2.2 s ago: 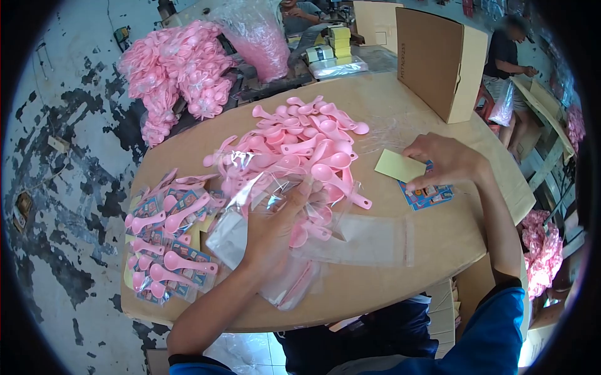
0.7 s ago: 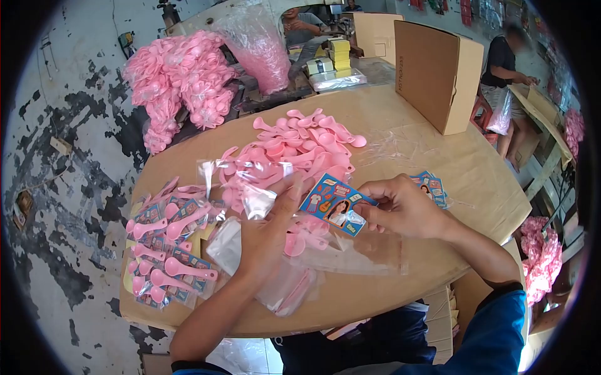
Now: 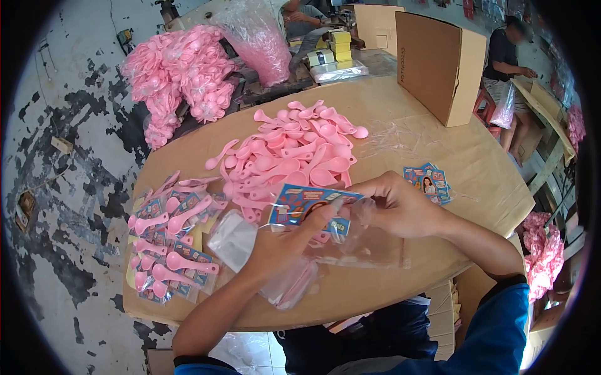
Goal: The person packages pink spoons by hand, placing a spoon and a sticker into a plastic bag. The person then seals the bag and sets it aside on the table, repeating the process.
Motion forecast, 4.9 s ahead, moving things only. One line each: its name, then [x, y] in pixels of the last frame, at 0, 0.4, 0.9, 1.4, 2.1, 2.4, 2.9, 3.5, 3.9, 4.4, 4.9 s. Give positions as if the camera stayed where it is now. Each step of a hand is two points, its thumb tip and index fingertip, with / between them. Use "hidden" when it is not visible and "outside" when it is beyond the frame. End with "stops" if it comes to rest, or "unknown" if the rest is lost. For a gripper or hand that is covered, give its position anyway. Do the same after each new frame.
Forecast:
blue sticker with yellow back: [311, 210] [277, 224] [263, 195] [247, 186] [382, 198] [362, 228] [356, 263] [357, 275] [343, 253] [332, 239] [332, 240]
clear plastic bag: [324, 223] [306, 225] [291, 195] [276, 183] [391, 183] [356, 213] [352, 238] [356, 254] [342, 235] [331, 223] [332, 223]
pink plastic spoon: hidden hidden hidden [333, 168] [389, 200] [345, 202] [350, 227] [355, 237] [336, 217] [325, 203] [330, 203]
left hand: [328, 208]/[328, 188] [332, 236]/[324, 185] [308, 206]/[294, 166] [282, 187]/[267, 154] [353, 239]/[333, 180] [357, 233]/[354, 201] [337, 215]/[344, 197] [340, 222]/[337, 197] [316, 192]/[327, 176] [311, 190]/[323, 180] [314, 194]/[326, 185]
right hand: [346, 214]/[332, 208] [322, 215]/[317, 218] [358, 187]/[359, 177] [366, 164]/[355, 168] [394, 162]/[390, 165] [374, 159]/[367, 147] [352, 186]/[348, 181] [353, 199]/[357, 191] [443, 135]/[445, 134] [352, 198]/[345, 195] [344, 206]/[330, 194]

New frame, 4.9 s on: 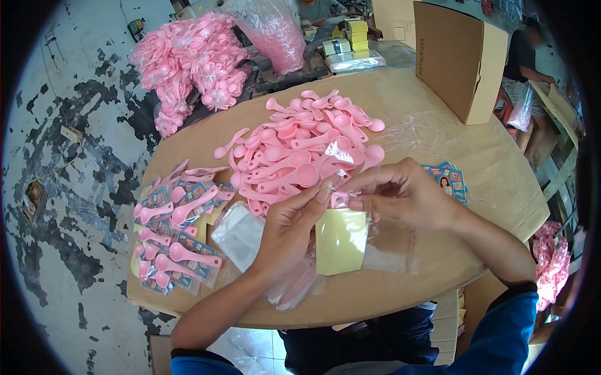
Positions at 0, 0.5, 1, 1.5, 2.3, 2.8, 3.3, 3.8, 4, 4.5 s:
blue sticker with yellow back: [340, 241] [344, 232] [346, 240] [349, 243] [171, 178] hidden hidden hidden hidden hidden
clear plastic bag: [341, 223] [344, 227] [347, 234] [349, 237] [173, 176] hidden hidden hidden hidden hidden
pink plastic spoon: [340, 201] [341, 195] [345, 201] [344, 204] [173, 174] hidden hidden hidden hidden hidden
blue sticker with yellow back: [447, 182] [447, 182] [447, 182] [447, 182] [447, 182] [447, 182] [442, 186] [422, 149] [401, 138] [349, 195]
clear plastic bag: [391, 249] [391, 249] [391, 249] [391, 249] [354, 213] [390, 140] [308, 181] [276, 172] [256, 172] [249, 176]
left hand: [323, 190]/[336, 180] [327, 199]/[337, 183] [322, 204]/[334, 204] [318, 212]/[321, 216] [165, 176]/[168, 149] [367, 271]/[373, 235] [331, 199]/[337, 180] [317, 191]/[325, 176] [301, 180]/[310, 169] [304, 185]/[302, 163]
right hand: [355, 205]/[340, 191] [360, 189]/[344, 178] [381, 202]/[359, 200] [384, 202]/[363, 208] [379, 216]/[378, 213] [402, 148]/[414, 178] [447, 196]/[445, 165] [425, 161]/[427, 146] [400, 144]/[393, 137] [355, 205]/[344, 200]

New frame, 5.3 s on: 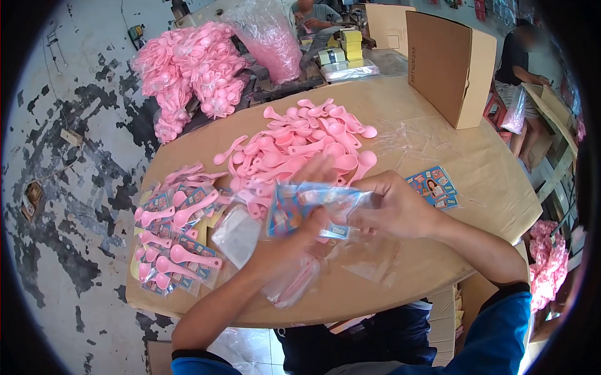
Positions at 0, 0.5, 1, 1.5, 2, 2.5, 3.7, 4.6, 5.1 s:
blue sticker with yellow back: [315, 209] [209, 179] [244, 190] [245, 185] [294, 197] [385, 213] [354, 274] [353, 257] [349, 247]
clear plastic bag: [324, 216] [245, 165] [277, 183] [270, 180] [322, 188] [393, 197] [355, 259] [354, 241] [345, 233]
pink plastic spoon: [363, 166] [363, 166] [360, 178] [363, 156] [338, 190] [383, 208] [364, 237] [358, 220] [351, 211]
left hand: [331, 208]/[327, 170] [241, 171]/[226, 138] [290, 186]/[279, 159] [282, 185]/[266, 146] [309, 205]/[318, 179] [371, 253]/[356, 188] [338, 218]/[348, 199] [325, 206]/[337, 195] [313, 193]/[327, 183]
right hand: [341, 212]/[332, 207] [354, 184]/[351, 179] [371, 188]/[365, 175] [392, 146]/[379, 138] [375, 184]/[372, 173] [396, 174]/[397, 170] [353, 208]/[349, 191] [418, 137]/[411, 137] [356, 204]/[348, 195]

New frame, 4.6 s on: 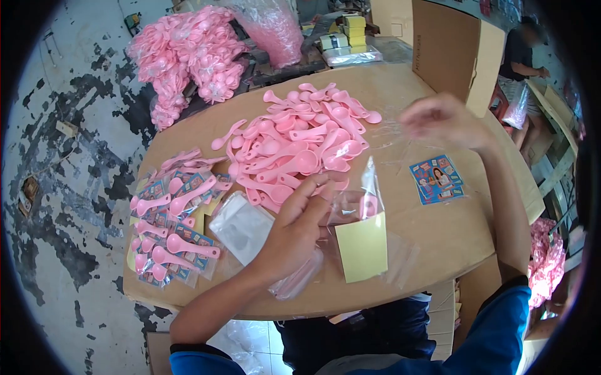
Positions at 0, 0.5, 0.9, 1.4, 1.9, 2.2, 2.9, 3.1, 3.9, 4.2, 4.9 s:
blue sticker with yellow back: [362, 247] [356, 238] [368, 249] [365, 244] [348, 227] [344, 231] [349, 231] [349, 232] [348, 234] [344, 221] [197, 173]
clear plastic bag: [361, 230] [352, 222] [370, 226] [366, 220] [344, 209] [343, 213] [348, 225] [348, 227] [348, 227] [343, 214] [196, 170]
pink plastic spoon: [368, 207] [359, 199] [384, 210] [379, 200] [350, 181] [354, 188] [355, 191] [356, 193] [356, 193] [347, 178] [202, 164]
left hand: [330, 192]/[343, 180] [318, 177]/[333, 167] [361, 225]/[365, 209] [357, 220]/[360, 203] [323, 182]/[336, 180] [326, 187]/[338, 181] [325, 196]/[334, 186] [320, 197]/[333, 192] [336, 208]/[322, 201] [334, 213]/[316, 189] [200, 178]/[191, 152]
right hand: [426, 123]/[419, 123] [364, 191]/[355, 180] [373, 162]/[364, 159] [375, 148]/[368, 146] [358, 185]/[350, 175] [358, 186]/[349, 183] [377, 196]/[360, 192] [378, 197]/[362, 196] [387, 194]/[366, 207] [393, 188]/[368, 194] [357, 241]/[353, 201]

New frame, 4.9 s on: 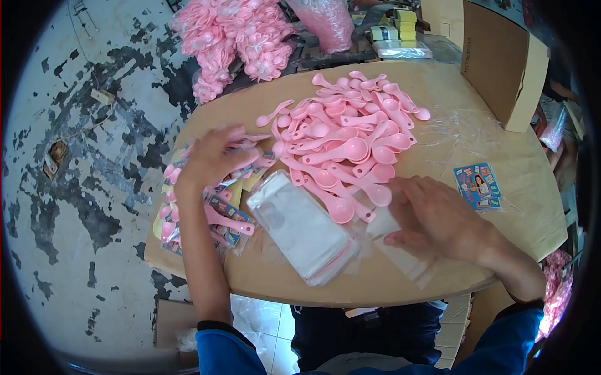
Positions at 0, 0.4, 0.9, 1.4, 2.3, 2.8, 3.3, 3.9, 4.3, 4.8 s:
clear plastic bag: [402, 246] [411, 228] [412, 206] [415, 203] [383, 187] [345, 158] [353, 164] [356, 173] [355, 168] [347, 155]
blue sticker with yellow back: [477, 185] [477, 185] [477, 185] [477, 185] [477, 185] [477, 185] [474, 130] [420, 187] [412, 177] [405, 148]
left hand: [242, 152]/[236, 125] [253, 161]/[248, 131] [271, 174]/[262, 140] [275, 164]/[257, 140] [384, 173]/[398, 173] [358, 150]/[371, 146] [368, 158]/[374, 148] [382, 173]/[389, 166] [374, 164]/[384, 160] [359, 152]/[360, 137]
right hand: [397, 235]/[398, 195] [418, 217]/[420, 206] [422, 194]/[414, 187] [422, 188]/[418, 182] [407, 219]/[399, 211] [479, 191]/[480, 167] [478, 131]/[475, 131] [454, 166]/[438, 178] [445, 156]/[436, 140] [417, 161]/[413, 164]

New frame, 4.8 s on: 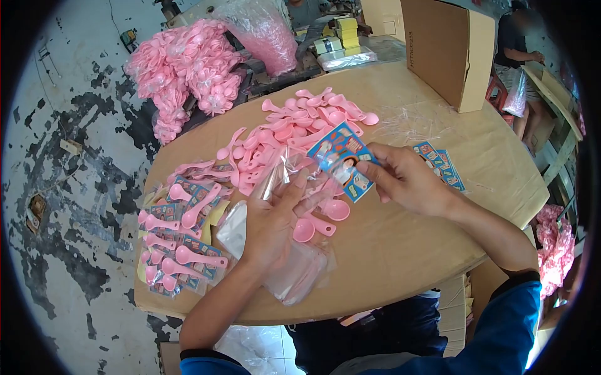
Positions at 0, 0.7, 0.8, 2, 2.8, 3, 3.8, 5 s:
clear plastic bag: [289, 180] [273, 175] [269, 175] [321, 190] [246, 169] [262, 176] [276, 178] [360, 148]
blue sticker with yellow back: [345, 160] [329, 178] [333, 168] [306, 188] [203, 184] [219, 189] [235, 184] [324, 157]
pink plastic spoon: [331, 206] [331, 206] [331, 206] [331, 206] [331, 206] [323, 200] [391, 127] [378, 150]
left hand: [300, 174]/[303, 159] [283, 167]/[282, 146] [279, 166]/[280, 146] [339, 202]/[337, 176] [245, 165]/[230, 134] [268, 173]/[254, 141] [271, 174]/[266, 143] [307, 183]/[302, 151]
right hand: [362, 169]/[361, 172] [353, 182]/[352, 185] [356, 172]/[350, 171] [346, 201]/[330, 191] [341, 225]/[322, 211] [350, 210]/[336, 193] [383, 131]/[379, 119] [406, 128]/[409, 126]

